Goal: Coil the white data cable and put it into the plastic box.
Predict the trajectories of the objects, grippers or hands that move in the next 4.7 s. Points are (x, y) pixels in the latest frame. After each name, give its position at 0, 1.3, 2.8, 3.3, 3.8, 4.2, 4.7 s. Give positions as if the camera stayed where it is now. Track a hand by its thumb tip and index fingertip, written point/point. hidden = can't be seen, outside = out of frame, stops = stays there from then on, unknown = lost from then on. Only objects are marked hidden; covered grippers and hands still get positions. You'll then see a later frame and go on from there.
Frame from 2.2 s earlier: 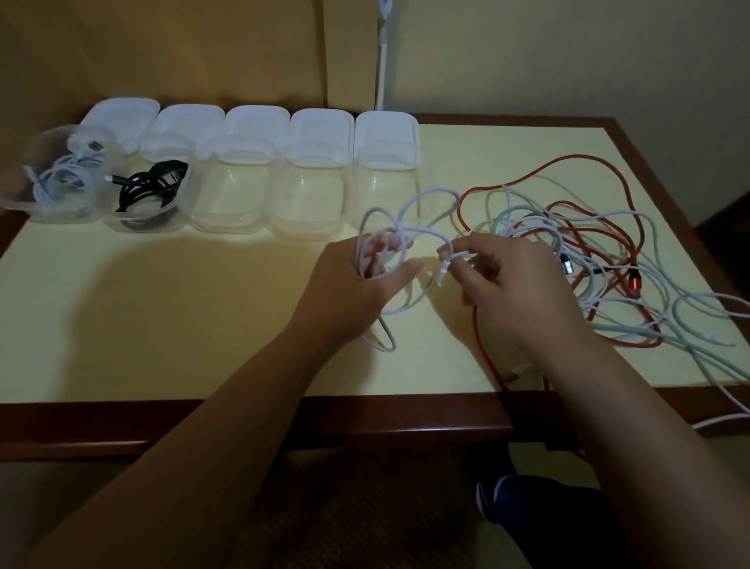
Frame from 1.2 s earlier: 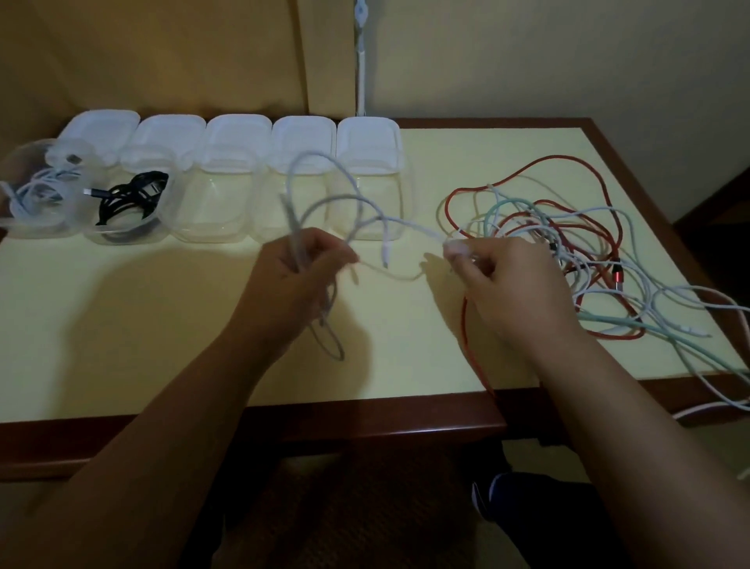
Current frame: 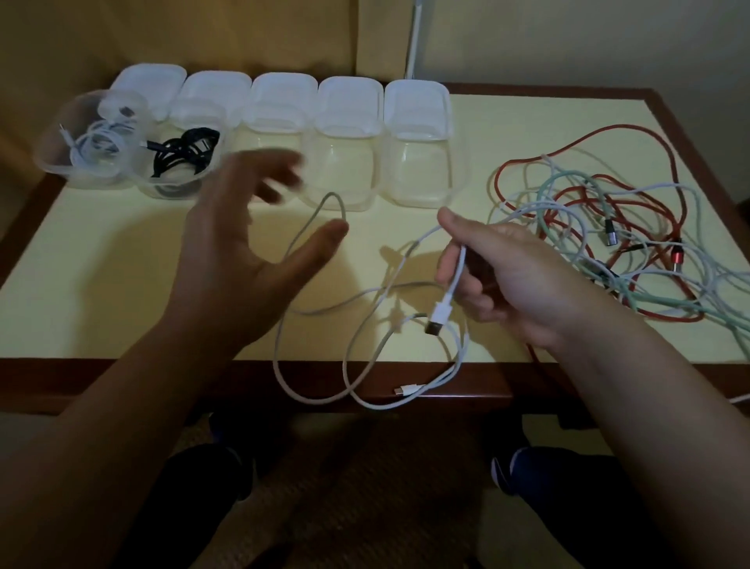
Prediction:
white data cable: (375, 323) (398, 328) (423, 366) (368, 324) (402, 248) (364, 258) (375, 263)
left hand: (338, 230)/(301, 171) (396, 243)/(428, 274) (392, 213)/(396, 241) (325, 197)/(352, 213) (406, 208)/(401, 264) (326, 184)/(374, 183) (394, 219)/(405, 281)
right hand: (441, 216)/(438, 280) (443, 199)/(431, 219) (394, 248)/(386, 283) (375, 277)/(410, 330) (429, 208)/(437, 248) (373, 277)/(397, 327) (402, 256)/(402, 282)

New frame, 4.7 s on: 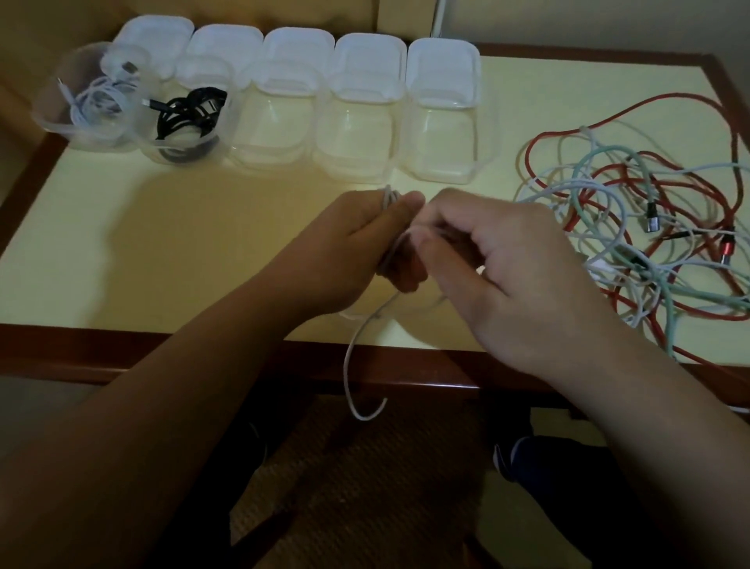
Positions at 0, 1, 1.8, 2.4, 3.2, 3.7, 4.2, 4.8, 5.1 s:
white data cable: (390, 241) (370, 219) (399, 244) (337, 213) (417, 241) (345, 221) (399, 255) (378, 228) (379, 227)
left hand: (414, 192)/(422, 262) (355, 149)/(403, 190) (417, 193)/(409, 257) (308, 148)/(344, 176) (403, 179)/(399, 212) (320, 158)/(359, 165) (418, 195)/(407, 292) (353, 162)/(352, 211) (365, 165)/(372, 223)
right hand: (421, 233)/(420, 263) (388, 264)/(402, 318) (418, 212)/(427, 228) (381, 273)/(386, 321) (424, 206)/(429, 234) (370, 260)/(391, 322) (417, 218)/(432, 254) (396, 261)/(405, 292) (403, 258)/(401, 288)

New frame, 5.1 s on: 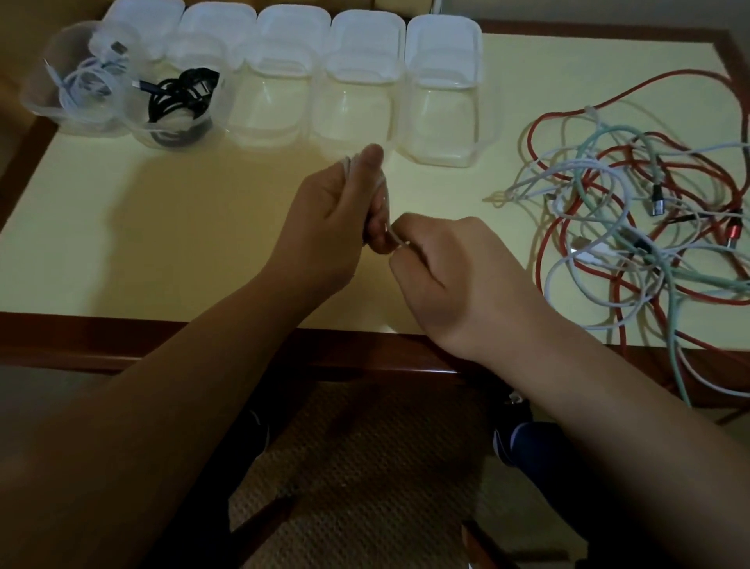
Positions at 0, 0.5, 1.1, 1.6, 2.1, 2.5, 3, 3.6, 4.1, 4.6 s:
white data cable: (377, 211) (360, 193) (337, 237) (353, 205) (312, 186) (306, 237) (306, 202) (387, 277) (389, 273) (404, 251)
left hand: (362, 147)/(369, 207) (351, 130)/(360, 155) (339, 175)/(329, 201) (357, 139)/(382, 190) (306, 131)/(300, 143) (328, 193)/(291, 211) (286, 141)/(310, 166) (408, 205)/(354, 251) (401, 192)/(387, 268) (422, 154)/(405, 245)
right hand: (402, 243)/(400, 273) (350, 281)/(376, 317) (378, 270)/(411, 311) (371, 274)/(389, 294) (389, 290)/(410, 319) (477, 203)/(476, 231) (362, 271)/(397, 300) (387, 231)/(388, 237) (397, 267)/(427, 268) (412, 239)/(433, 254)

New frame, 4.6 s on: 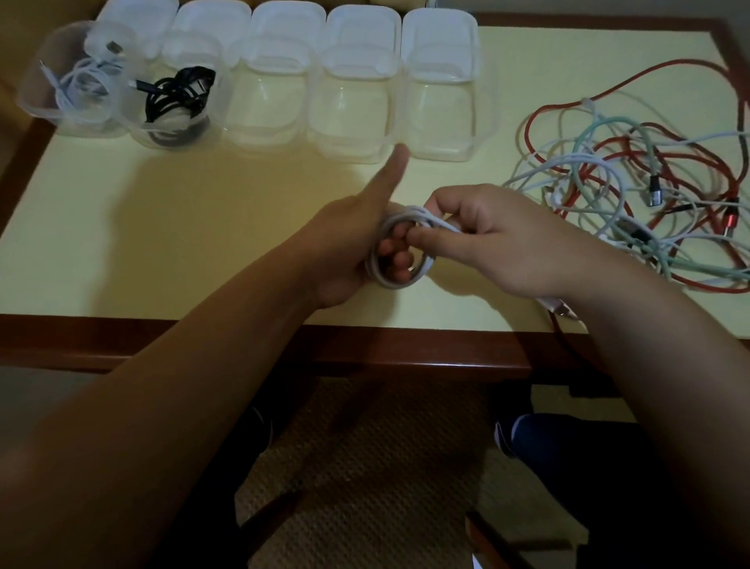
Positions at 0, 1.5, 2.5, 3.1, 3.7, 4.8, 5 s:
white data cable: (402, 245) (352, 199) (367, 207) (369, 195) (314, 166) (320, 194) (310, 194)
left hand: (418, 148)/(403, 239) (346, 149)/(316, 191) (360, 144)/(348, 202) (344, 130)/(366, 179) (263, 107)/(290, 166) (270, 139)/(305, 160) (262, 127)/(281, 163)
right hand: (410, 233)/(431, 248) (433, 195)/(406, 240) (397, 209)/(362, 225) (366, 273)/(370, 199) (393, 263)/(370, 254) (363, 271)/(379, 293) (366, 284)/(375, 294)

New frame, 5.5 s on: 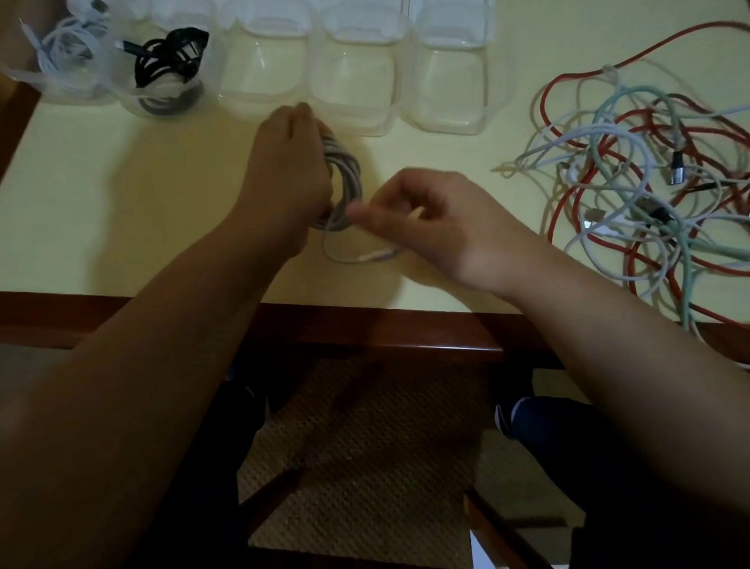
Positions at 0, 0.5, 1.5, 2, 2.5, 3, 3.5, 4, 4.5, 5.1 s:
white data cable: (340, 188) (380, 225) (438, 99) (404, 166) (416, 173) (401, 171) (381, 178) (384, 189) (362, 187) (263, 107)
left hand: (309, 135)/(326, 142) (353, 133)/(370, 156) (385, 147)/(394, 151) (393, 203)/(402, 213) (386, 187)/(402, 184) (398, 182)/(407, 186) (377, 170)/(355, 141) (384, 149)/(356, 143) (360, 153)/(339, 139) (213, 135)/(216, 125)
right hand: (353, 207)/(373, 223) (373, 175)/(370, 214) (474, 76)/(471, 109) (420, 130)/(440, 163) (434, 139)/(450, 171) (418, 140)/(426, 171) (401, 143)/(407, 179) (389, 156)/(406, 195) (378, 150)/(384, 187) (282, 89)/(294, 96)

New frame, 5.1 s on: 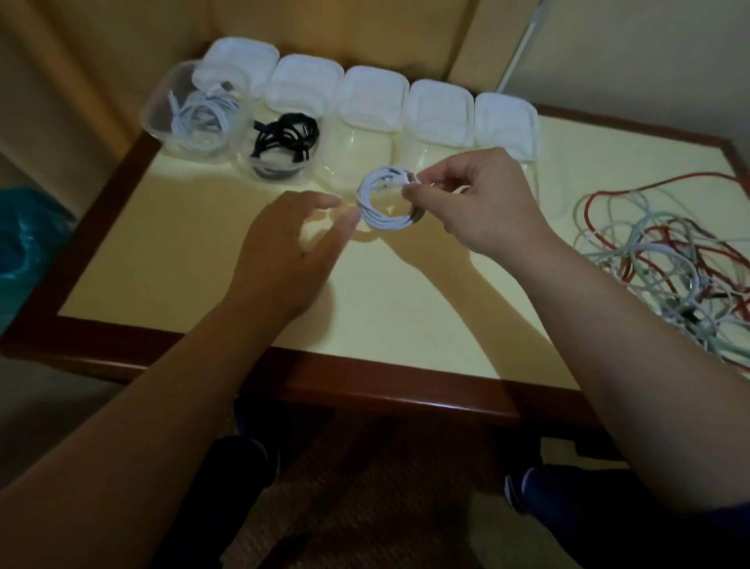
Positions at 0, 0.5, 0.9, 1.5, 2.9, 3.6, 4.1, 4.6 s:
white data cable: (388, 197) (363, 121) (365, 142) (378, 147) stops
white data cable: (668, 267) (715, 286) outside outside (575, 238) (528, 224) (562, 315) (524, 228)
left hand: (354, 216)/(341, 204) (358, 262)/(332, 209) (361, 259)/(333, 207) (468, 248)/(467, 204) (562, 245)/(573, 259) (522, 193)/(465, 213) (607, 297)/(606, 252) (555, 213)/(547, 213)
right hand: (409, 187)/(413, 191) (383, 108)/(406, 118) (379, 120)/(401, 114) (695, 224)/(666, 229) (668, 292)/(651, 273) (578, 270)/(556, 268) (598, 274)/(585, 259) (585, 277)/(573, 264)

